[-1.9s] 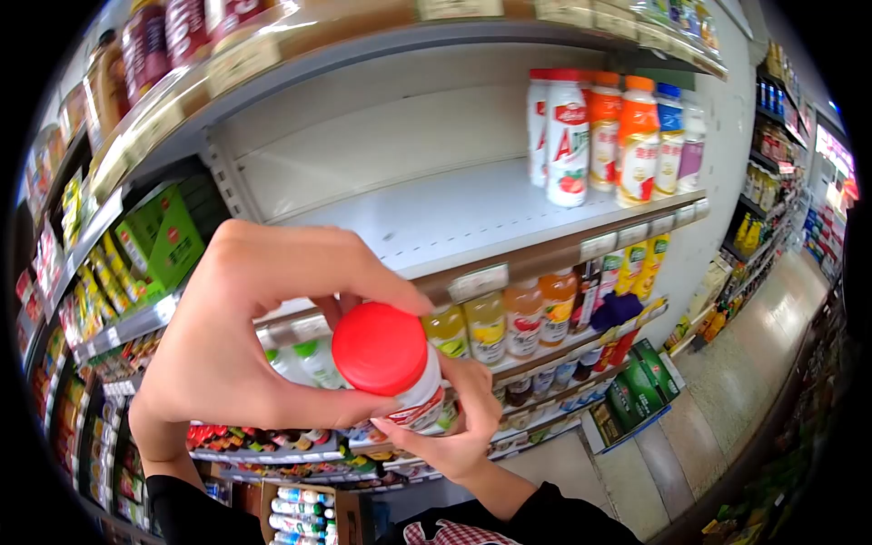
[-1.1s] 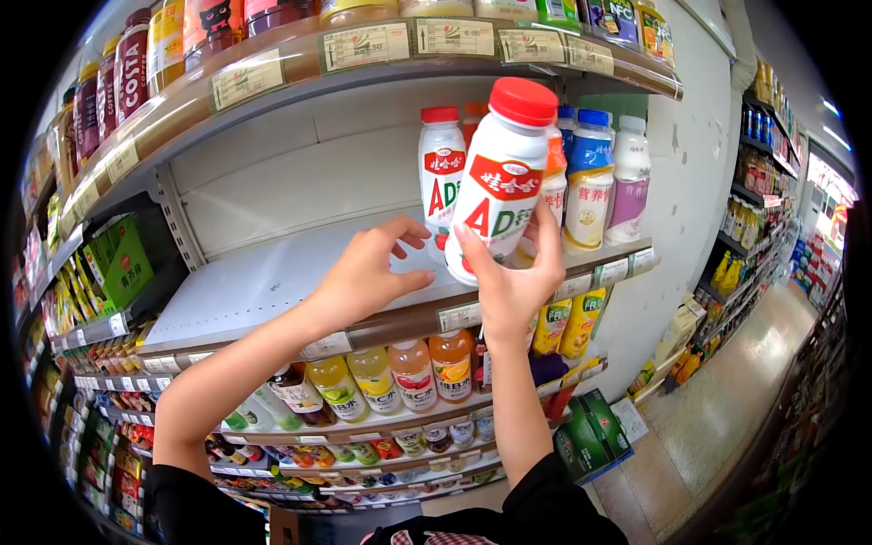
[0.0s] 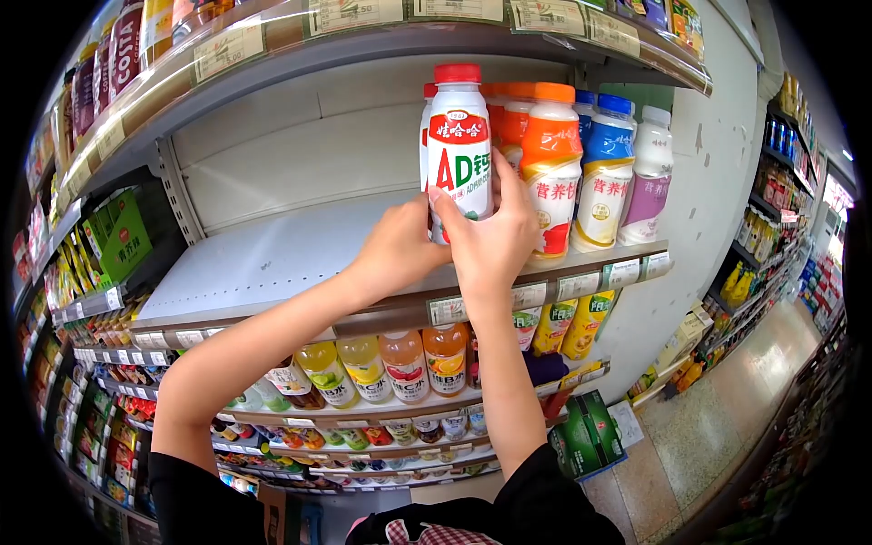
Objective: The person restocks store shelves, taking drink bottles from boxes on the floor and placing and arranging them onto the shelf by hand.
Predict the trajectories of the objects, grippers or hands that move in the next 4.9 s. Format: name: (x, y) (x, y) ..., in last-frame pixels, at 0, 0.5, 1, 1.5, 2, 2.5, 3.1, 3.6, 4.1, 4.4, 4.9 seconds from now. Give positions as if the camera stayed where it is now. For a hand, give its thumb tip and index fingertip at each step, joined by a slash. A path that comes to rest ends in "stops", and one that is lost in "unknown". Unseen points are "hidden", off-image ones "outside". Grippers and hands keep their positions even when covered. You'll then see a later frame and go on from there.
white AD drink bottle with red cap: (459, 157) (453, 167) (451, 169) (447, 168) (449, 169) (450, 169) (446, 179) stops
left hand: (453, 246)/(440, 222) (455, 253)/(441, 231) (457, 252)/(443, 227) (455, 251)/(447, 220) (455, 248)/(448, 219) (461, 246)/(449, 222) (430, 258)/(410, 220) (299, 407)/(260, 342) (187, 445)/(174, 429) (193, 466)/(187, 461) (247, 519)/(243, 520)
right hand: (436, 195)/(490, 153) (434, 203)/(490, 157) (435, 216)/(483, 162) (433, 210)/(480, 159) (433, 209)/(479, 166) (437, 210)/(475, 172) (434, 231)/(480, 172) (278, 372)/(283, 316) (172, 441)/(164, 417) (160, 458)/(154, 442) (171, 482)/(167, 472)

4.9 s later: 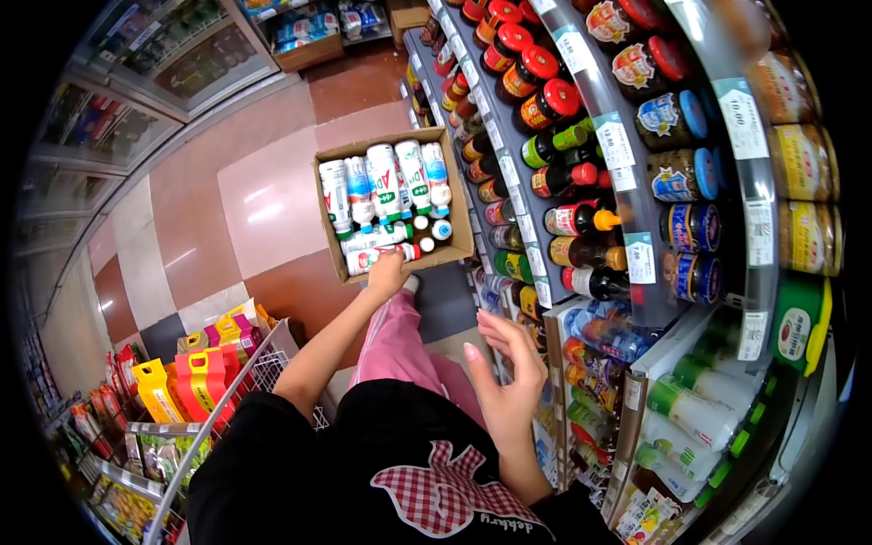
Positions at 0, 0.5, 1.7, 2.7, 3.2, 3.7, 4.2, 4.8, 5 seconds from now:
white AD drink bottle with red cap: (375, 258) (369, 258) hidden (473, 271) (612, 474) outside outside outside outside
left hand: (407, 274)/(401, 262) (415, 254)/(416, 249) (413, 243)/(418, 240) (466, 255)/(457, 230) (648, 506)/(706, 483) unknown
right hand: (468, 347)/(483, 315) (459, 315)/(469, 291) (456, 318)/(454, 287) (454, 329)/(510, 294) (522, 409)/(610, 400) (612, 537)/outside outside outside outside

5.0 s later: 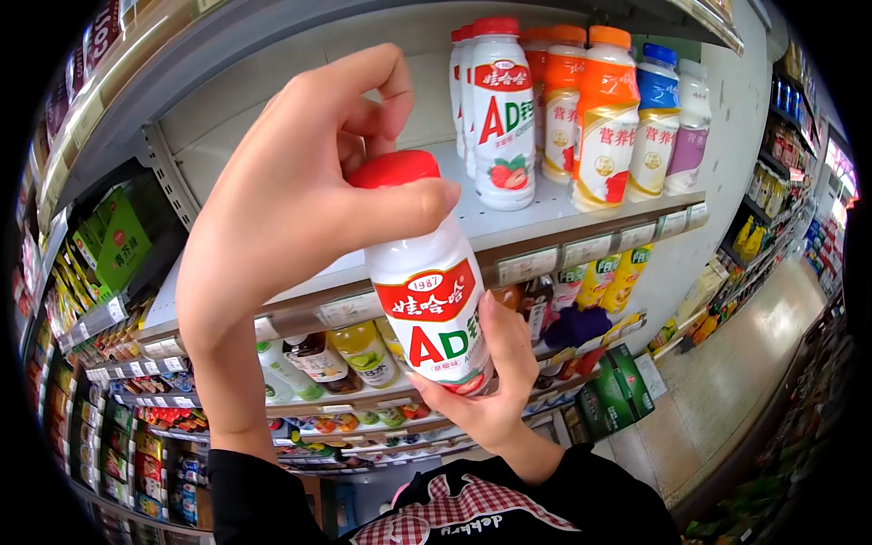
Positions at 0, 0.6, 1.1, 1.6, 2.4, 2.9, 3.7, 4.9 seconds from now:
white AD drink bottle with red cap: (503, 116) (503, 116) (493, 108) (493, 108) (496, 95) (496, 95) (496, 95) hidden
white AD drink bottle with red cap: (432, 290) (610, 109) (567, 93) (559, 100) (534, 109) (514, 117) (528, 110) hidden
left hand: (443, 193)/(376, 134) (499, 168)/(470, 138) (507, 187)/(465, 162) (511, 191)/(478, 179) (486, 215)/(457, 175) (514, 212)/(482, 186) (479, 309)/(473, 286) (208, 490)/(207, 488)
right hand: (415, 372)/(475, 292) (547, 193)/(647, 122) (527, 165)/(611, 90) (527, 162)/(601, 87) (504, 162)/(576, 83) (501, 185)/(566, 87) (619, 322)/(679, 312) (190, 497)/(204, 497)

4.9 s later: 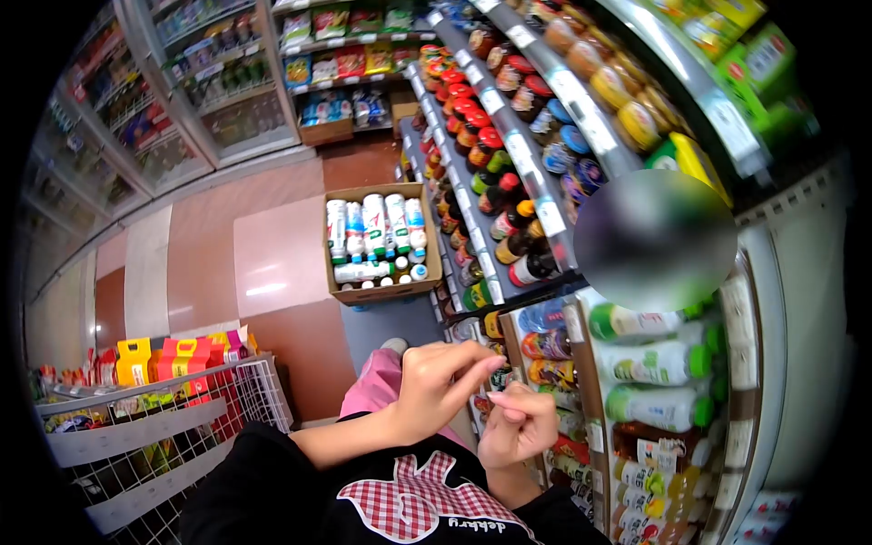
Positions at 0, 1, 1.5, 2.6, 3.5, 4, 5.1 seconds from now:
white AD drink bottle with green cap: (373, 225) (373, 225) (375, 224) (359, 226) (546, 133) (804, 404) hidden
left hand: (492, 364)/(494, 361) (368, 252)/(374, 261) (374, 250)/(381, 254) (352, 229)/(343, 225) (575, 79)/(612, 54) unknown
right hand: (504, 409)/(496, 397) (389, 287)/(393, 275) (397, 289)/(400, 280) (412, 283)/(413, 266) (487, 218)/(561, 194) (652, 410)/(740, 448) unknown

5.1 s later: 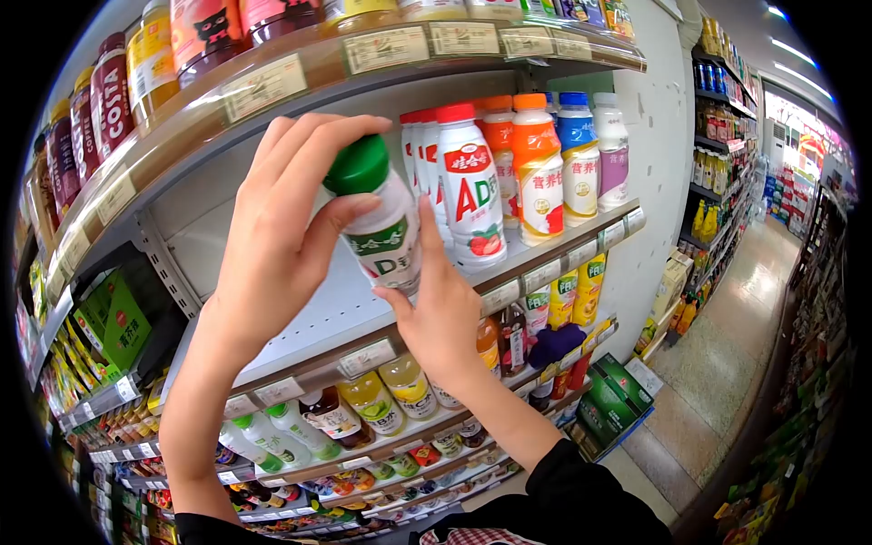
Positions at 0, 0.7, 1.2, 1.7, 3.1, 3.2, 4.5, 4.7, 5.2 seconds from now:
white AD drink bottle with green cap: (380, 225) (400, 204) (384, 215) (386, 212) (398, 202) (398, 203) (404, 215) stops
left hand: (349, 201)/(375, 133) (362, 150)/(370, 121) (414, 269)/(366, 241) (430, 272)/(379, 267) (437, 263)/(395, 262) (437, 262)/(396, 262) (410, 512)/(431, 544) outside outside
right hand: (386, 292)/(433, 199) (438, 293)/(448, 239) (501, 301)/(501, 261) (486, 305)/(479, 270) (456, 298)/(450, 264) (456, 299)/(450, 264) (429, 517)/(453, 500) outside/(384, 539) outside

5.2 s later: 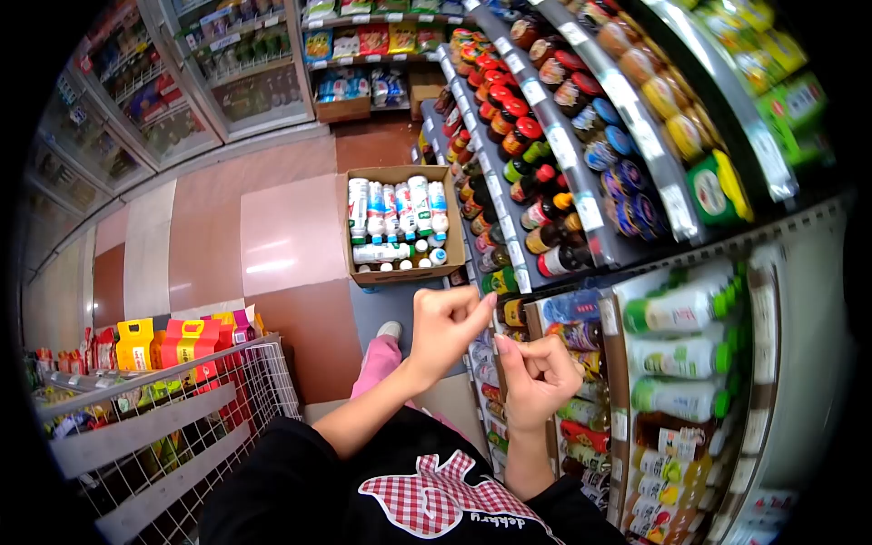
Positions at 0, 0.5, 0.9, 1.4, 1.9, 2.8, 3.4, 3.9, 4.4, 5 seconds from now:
white AD drink bottle with green cap: (420, 204) (420, 204) (420, 204) (420, 204) (414, 194) (479, 162) (708, 309) hidden hidden hidden
left hand: (492, 296)/(465, 324) (430, 239)/(431, 243) (422, 230)/(423, 241) (422, 230)/(423, 235) (408, 216)/(402, 222) (475, 159)/(473, 137) (767, 329)/(785, 295) unknown
right hand: (494, 335)/(511, 356) (458, 238)/(453, 262) (454, 228)/(443, 240) (458, 227)/(448, 236) (452, 226)/(444, 237) (457, 226)/(503, 201) (607, 312)/(678, 323) (701, 507)/(727, 527) unknown

